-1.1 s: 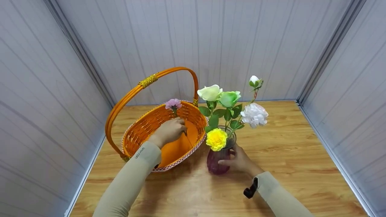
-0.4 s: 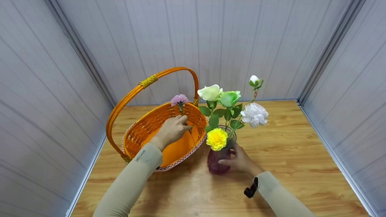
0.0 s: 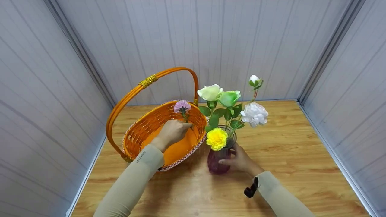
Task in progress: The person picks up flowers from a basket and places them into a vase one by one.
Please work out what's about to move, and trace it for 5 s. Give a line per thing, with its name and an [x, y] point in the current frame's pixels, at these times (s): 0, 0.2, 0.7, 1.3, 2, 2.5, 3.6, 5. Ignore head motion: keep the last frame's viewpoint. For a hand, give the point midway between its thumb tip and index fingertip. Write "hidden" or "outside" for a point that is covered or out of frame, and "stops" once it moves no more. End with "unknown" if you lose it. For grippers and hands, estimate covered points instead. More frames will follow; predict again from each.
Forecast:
pink carnation: [185, 115] [194, 110] [194, 107] [195, 110] [196, 108] [193, 103] [194, 88] [224, 85]
left hand: [190, 125] [190, 125] [192, 124] [189, 121] [194, 130] [193, 126] [195, 121] [230, 118]

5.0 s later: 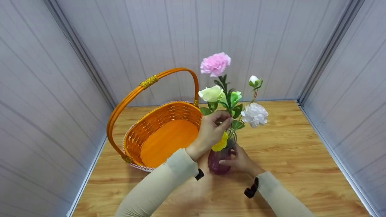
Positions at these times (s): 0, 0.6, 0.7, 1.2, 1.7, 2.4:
pink carnation: [224, 86] [244, 96] [250, 99] [266, 123] [263, 122] [257, 137]
left hand: [231, 118] [233, 128] [233, 128] [233, 132] [229, 134] [228, 132]

